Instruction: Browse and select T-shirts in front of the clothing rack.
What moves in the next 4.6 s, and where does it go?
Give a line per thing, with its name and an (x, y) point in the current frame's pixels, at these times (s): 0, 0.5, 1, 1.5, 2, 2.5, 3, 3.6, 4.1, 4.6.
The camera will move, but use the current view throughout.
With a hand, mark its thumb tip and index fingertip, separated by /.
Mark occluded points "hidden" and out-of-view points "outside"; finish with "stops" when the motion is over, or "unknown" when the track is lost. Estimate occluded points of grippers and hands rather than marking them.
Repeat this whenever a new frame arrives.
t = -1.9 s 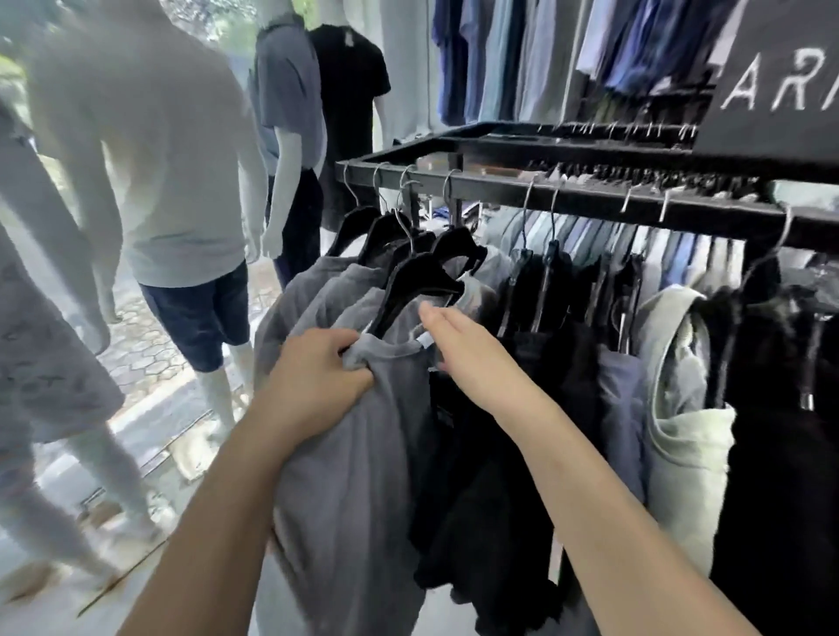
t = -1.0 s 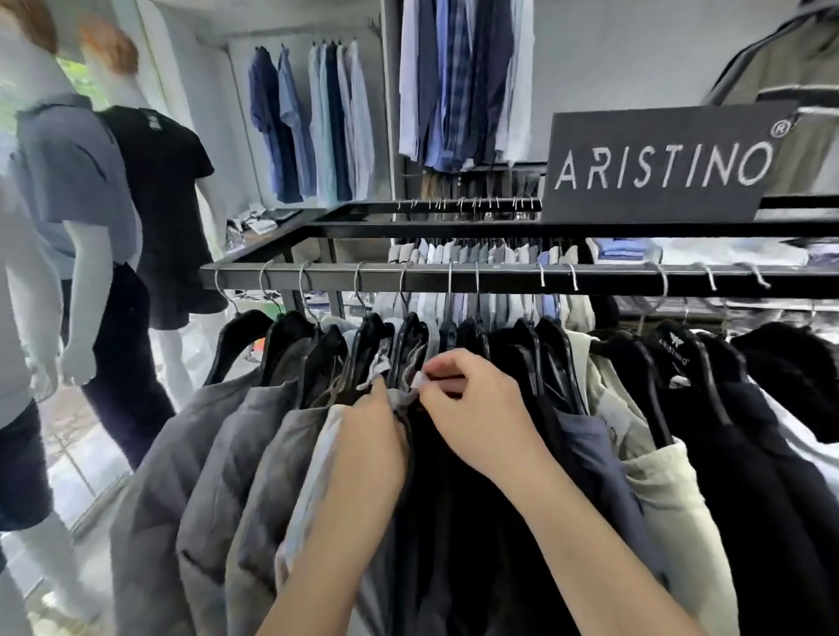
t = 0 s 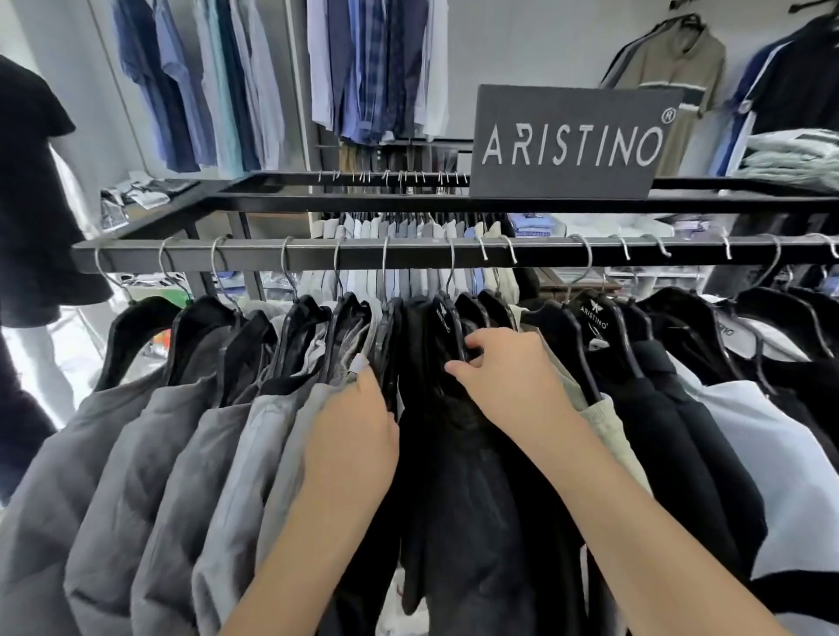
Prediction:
plain black T-shirt: (374, 538) (400, 520) stops
plain black T-shirt: (465, 511) (464, 511) (466, 528) (421, 487) (378, 479) stops
black alo T-shirt with striped sleeves: (544, 538) (569, 492) (609, 503) (615, 521) (567, 500) (557, 504) (586, 482) (571, 599) outside outside
purple-grey Nike T-shirt: (544, 432) (544, 432) (544, 432) (577, 503) (586, 498) (621, 507) (623, 485) (582, 500) stops
left hand: (385, 396)/(365, 351) (472, 384)/(450, 350) (483, 393)/(445, 382) (527, 376)/(489, 342) (489, 394)/(466, 361) (445, 401)/(437, 357) (462, 373)/(452, 355) (454, 515)/(457, 477) outside unknown
right hand: (447, 353)/(465, 342) (478, 349)/(504, 343) (492, 356)/(514, 349) (502, 349)/(518, 343) (541, 352)/(551, 364) (559, 346)/(575, 368) (560, 350)/(572, 360) (510, 477)/(489, 449) outside outside

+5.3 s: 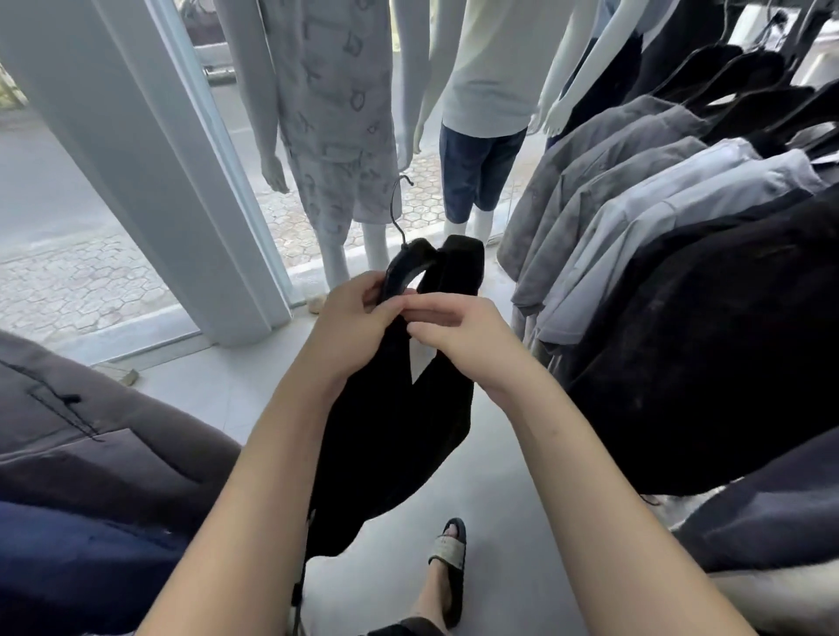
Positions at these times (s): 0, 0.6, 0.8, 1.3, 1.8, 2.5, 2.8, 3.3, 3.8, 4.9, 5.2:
black alo T-shirt with striped sleeves: (393, 413) (460, 425) (520, 415) (703, 387) outside outside outside outside stops
purple-grey Nike T-shirt: (773, 511) (773, 511) (773, 511) (773, 511) outside outside outside outside outside outside (835, 495)
cream T-shirt: (780, 597) (780, 597) (780, 597) (780, 597) (780, 597) outside outside outside outside outside outside
left hand: (398, 303)/(407, 288) (454, 269)/(486, 279) (523, 261)/(558, 269) (822, 245)/outside outside outside outside outside outside outside (771, 416)/outside
right hand: (415, 329)/(396, 305) (537, 305)/(547, 292) (613, 298)/(620, 296) outside outside outside outside outside outside outside outside

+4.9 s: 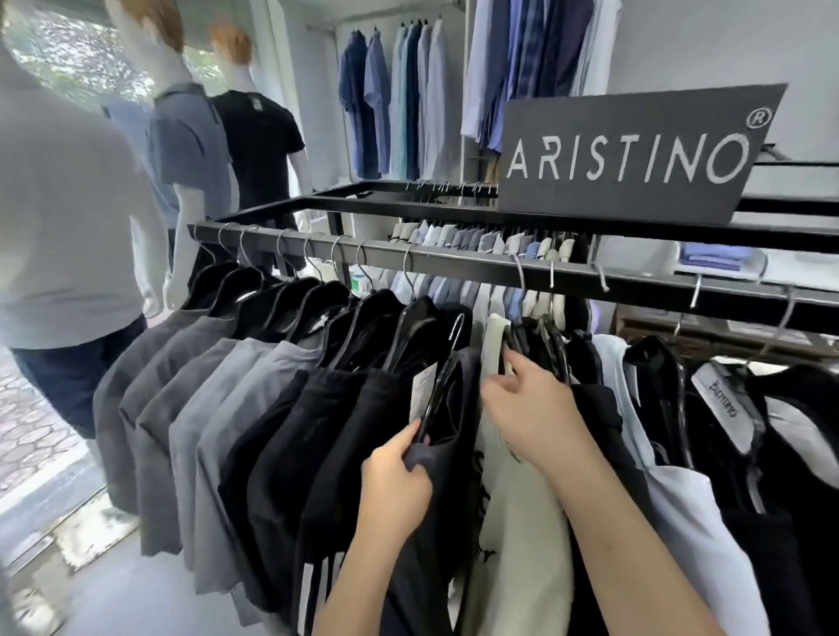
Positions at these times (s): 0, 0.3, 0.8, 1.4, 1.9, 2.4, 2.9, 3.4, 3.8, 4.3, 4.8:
purple-grey Nike T-shirt: (433, 511) (392, 613) outside outside outside outside outside outside (345, 621) (391, 486) (415, 468)
cream T-shirt: (518, 525) (519, 564) outside outside outside outside outside outside outside outside (438, 471)
left hand: (413, 463)/(417, 415) (344, 565)/(359, 499) outside outside outside outside outside (258, 589)/(267, 539) (370, 427)/(369, 428) (427, 342)/(444, 348) (433, 380)/(430, 357)
right hand: (490, 378)/(504, 341) (472, 395)/(471, 374) outside/(249, 604) outside outside outside outside (392, 468)/(381, 452) (440, 364)/(433, 346) (423, 326)/(442, 295) (481, 359)/(477, 351)

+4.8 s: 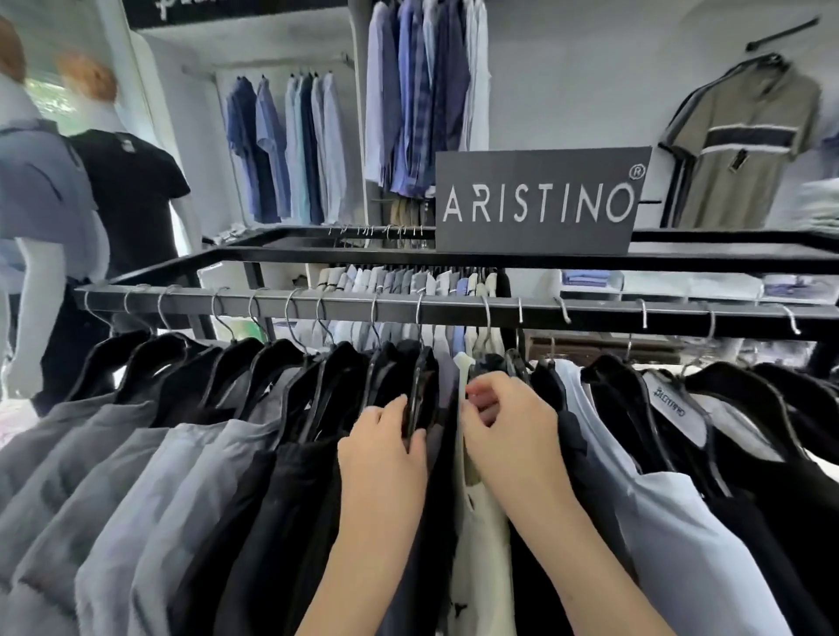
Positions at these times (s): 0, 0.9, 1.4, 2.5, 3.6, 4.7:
purple-grey Nike T-shirt: (426, 538) (359, 547) stops
cream T-shirt: (482, 538) (439, 573) (474, 449) outside stops
black T-shirt with white tag: (537, 577) (558, 572) (542, 600) (522, 576) outside outside
black polo with white stripes: (590, 485) (593, 550) (595, 579) (659, 600) outside outside
pale blue T-shirt with black print: (682, 544) (682, 544) (667, 619) outside stops
left hand: (419, 434)/(410, 409) (438, 440)/(441, 435) (555, 430)/(526, 389) (509, 421)/(506, 407) outside/(470, 580) unknown
right hand: (466, 403)/(463, 395) (542, 394)/(527, 381) (557, 409)/(568, 401) (632, 424)/(619, 377) (561, 550)/(545, 534) outside

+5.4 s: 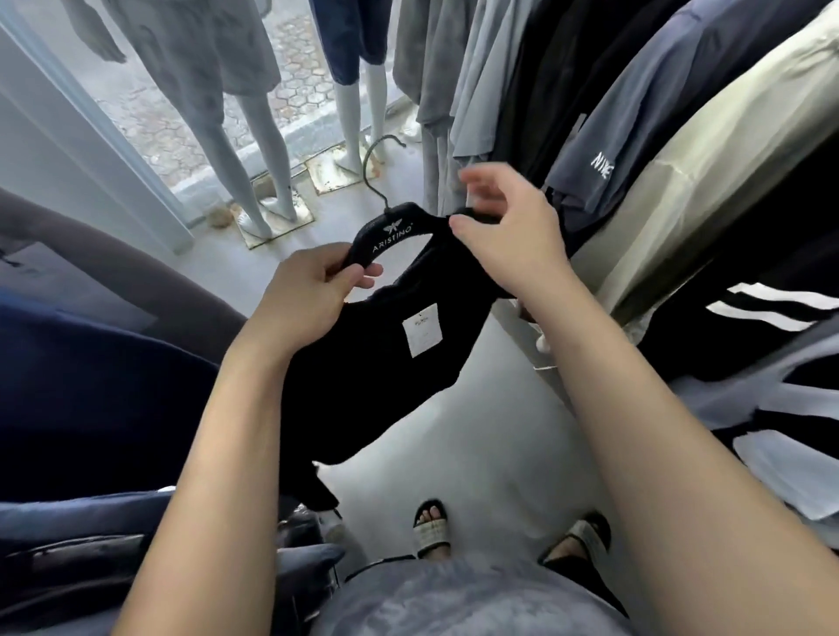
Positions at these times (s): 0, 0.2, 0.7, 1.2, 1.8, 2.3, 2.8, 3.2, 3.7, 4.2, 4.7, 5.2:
cream T-shirt: (708, 177) (708, 177) (708, 177) (708, 177) (708, 177) (708, 177) (708, 177) (708, 177) (684, 129) (813, 34) stops
black T-shirt with white tag: (380, 361) (417, 362) (584, 341) outside hidden outside outside outside outside outside outside outside
black polo with white stripes: (760, 288) (760, 288) (760, 288) (760, 288) (760, 288) (833, 232) outside (838, 275) outside outside outside (732, 220)
pale blue T-shirt with black print: (780, 420) (780, 420) (780, 420) (780, 420) (780, 420) (780, 420) (780, 420) (780, 420) (780, 420) outside outside outside
left hand: (357, 269)/(384, 266) (387, 263)/(415, 265) (520, 214)/(553, 220) (730, 113)/(712, 130) outside outside outside outside (724, 123)/(781, 55) outside outside outside
right hand: (453, 221)/(454, 176) (435, 288)/(437, 233) (577, 216)/(604, 178) (807, 128)/(805, 119) outside outside outside outside outside outside outside outside

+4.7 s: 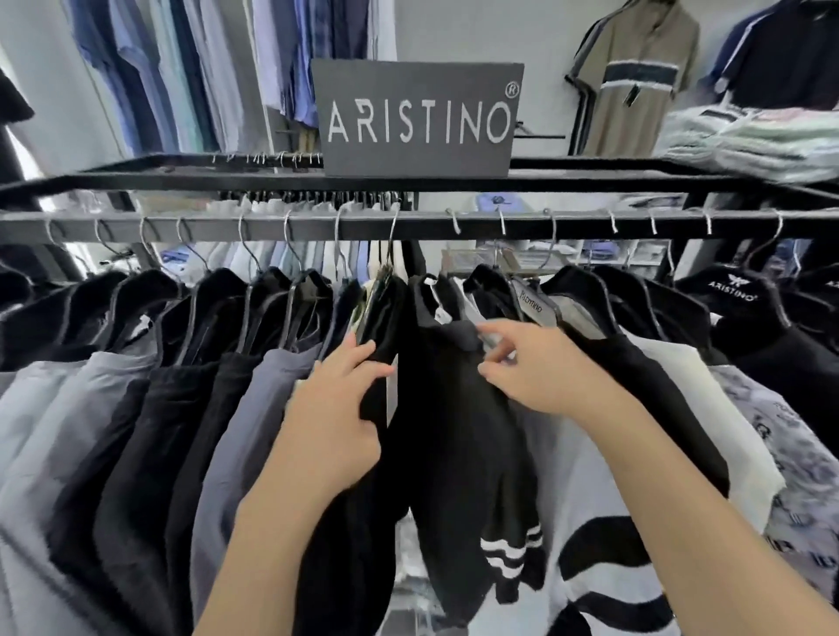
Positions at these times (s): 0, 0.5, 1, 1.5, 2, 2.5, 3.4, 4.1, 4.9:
black T-shirt with white tag: (361, 511) (396, 449) (426, 396) stops
black polo with white stripes: (465, 459) (432, 477) (482, 465) (516, 539) outside outside outside outside outside
pale blue T-shirt with black print: (590, 511) (587, 486) (648, 470) (656, 487) (635, 494) stops
left hand: (353, 415)/(397, 364) (394, 398)/(401, 333) (411, 380)/(404, 365) (457, 429)/(455, 415) outside unknown
right hand: (485, 361)/(467, 324) (527, 350)/(513, 320) (539, 353)/(519, 324) (538, 369)/(514, 337) (504, 403)/(478, 384) outside outside outside (499, 513)/(488, 476)

